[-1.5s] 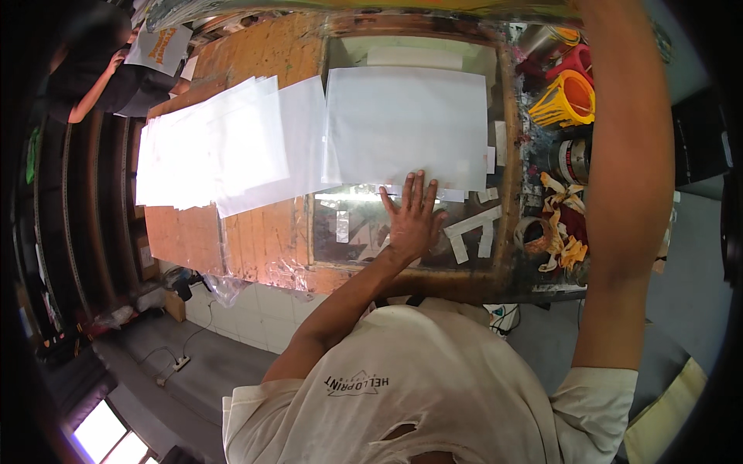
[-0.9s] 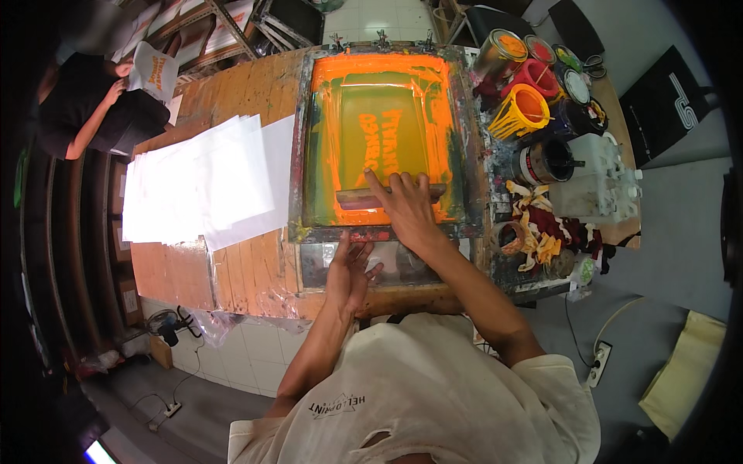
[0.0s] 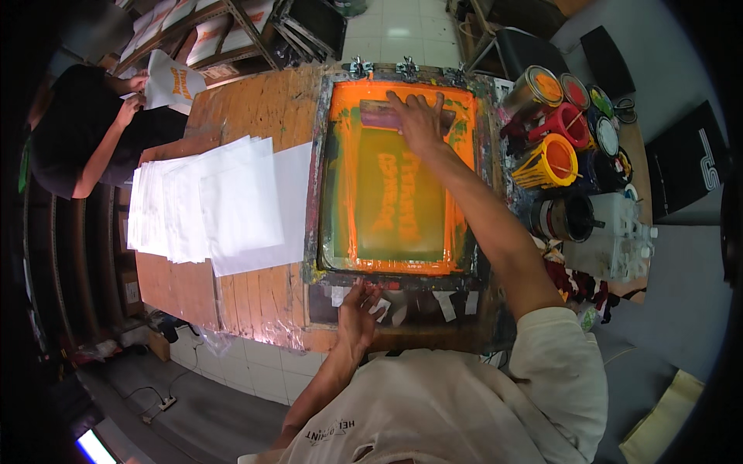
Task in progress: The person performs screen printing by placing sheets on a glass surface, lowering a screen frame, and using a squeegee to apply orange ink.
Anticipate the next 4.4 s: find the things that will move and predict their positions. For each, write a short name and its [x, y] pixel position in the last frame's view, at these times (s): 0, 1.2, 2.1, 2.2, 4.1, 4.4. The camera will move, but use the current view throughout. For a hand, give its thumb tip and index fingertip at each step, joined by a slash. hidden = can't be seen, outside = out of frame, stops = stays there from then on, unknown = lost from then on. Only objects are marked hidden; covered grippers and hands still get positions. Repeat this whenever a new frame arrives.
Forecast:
screen printing frame with orange ink: [397, 180] [399, 171] [387, 76] [388, 75] hidden hidden
wooden squeegee: [406, 117] [397, 193] hidden hidden hidden hidden
white sheet: [290, 206] [290, 206] [290, 206] [293, 208] [396, 196] hidden
left hand: [355, 279]/[367, 288] [316, 235]/[335, 223] [287, 229]/[267, 224] [331, 239]/[316, 231] [428, 275]/[426, 247] unknown
right hand: [405, 126]/[391, 93] [381, 206]/[398, 145] outside outside unknown

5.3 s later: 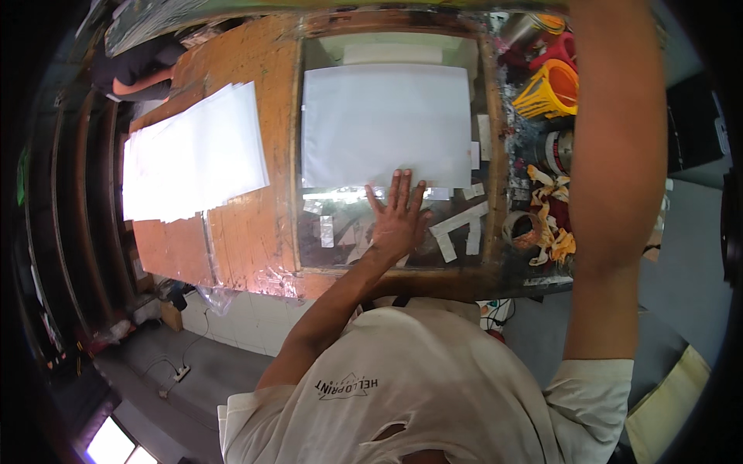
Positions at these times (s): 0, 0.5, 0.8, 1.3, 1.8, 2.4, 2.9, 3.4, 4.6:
screen printing frame with orange ink: hidden [390, 98] [390, 110] [388, 106] [385, 108] [373, 100] [360, 1] outside outside
wooden squeegee: hidden [369, 145] [399, 171] [395, 112] [392, 44] [394, 183] outside outside hidden
white sheet: hidden hidden hidden hidden hidden hidden [388, 126] [168, 166] [87, 129]

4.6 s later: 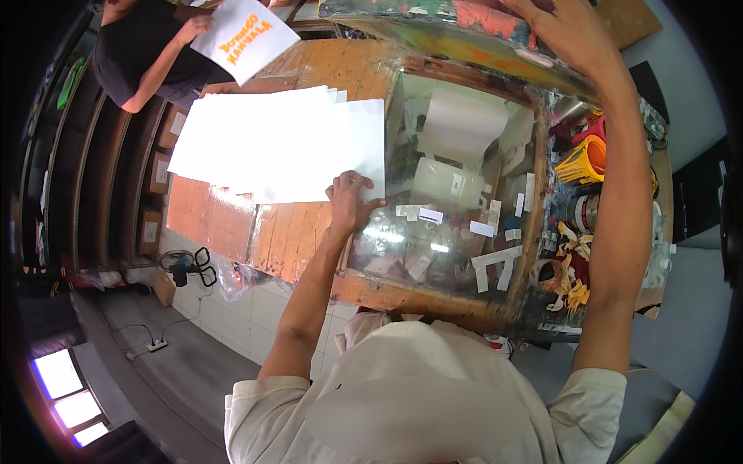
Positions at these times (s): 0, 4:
screen printing frame with orange ink: [476, 35] [481, 63]
white sheet: [331, 151] [456, 165]
left hand: [379, 196]/[370, 187] [469, 248]/[469, 221]
right hand: outside/[533, 10] outside

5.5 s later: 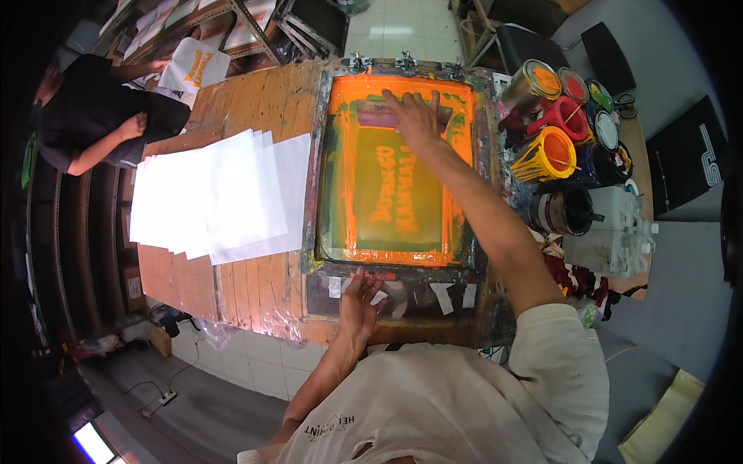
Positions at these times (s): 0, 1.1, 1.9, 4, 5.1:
screen printing frame with orange ink: [395, 172] [395, 164] [408, 58] [387, 88] hidden
wooden squeegee: [403, 116] [392, 183] hidden hidden hidden
white sheet: hidden [389, 265] [245, 187] hidden hidden
white sheet: [290, 195] [290, 195] [290, 195] [396, 188] [394, 187]
left hand: [359, 270]/[367, 276] [325, 230]/[338, 221] [273, 210]/[257, 208] [428, 266]/[425, 238] [431, 268]/[427, 241]
right hand: [407, 119]/[388, 92] [375, 197]/[390, 135] outside [437, 3]/[431, 0] unknown

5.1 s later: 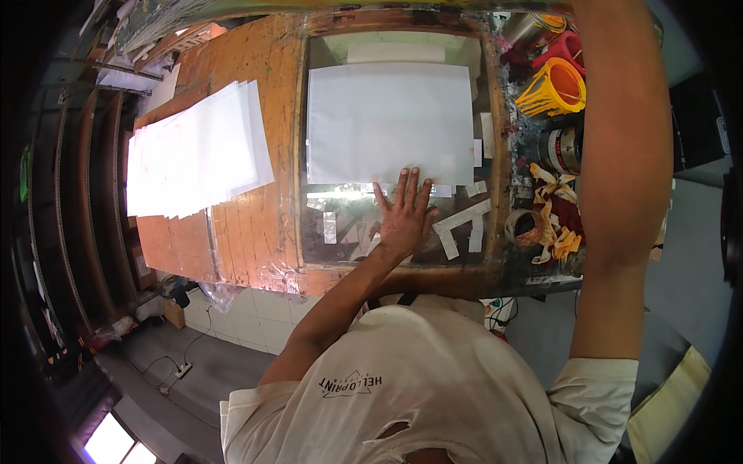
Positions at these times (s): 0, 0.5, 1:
screen printing frame with orange ink: hidden [388, 86] [390, 105]
wooden squeegee: hidden [348, 57] [401, 180]
white sheet: [390, 124] [390, 163] hidden
left hand: [434, 210]/[428, 180] [367, 205]/[356, 165] [356, 212]/[368, 215]

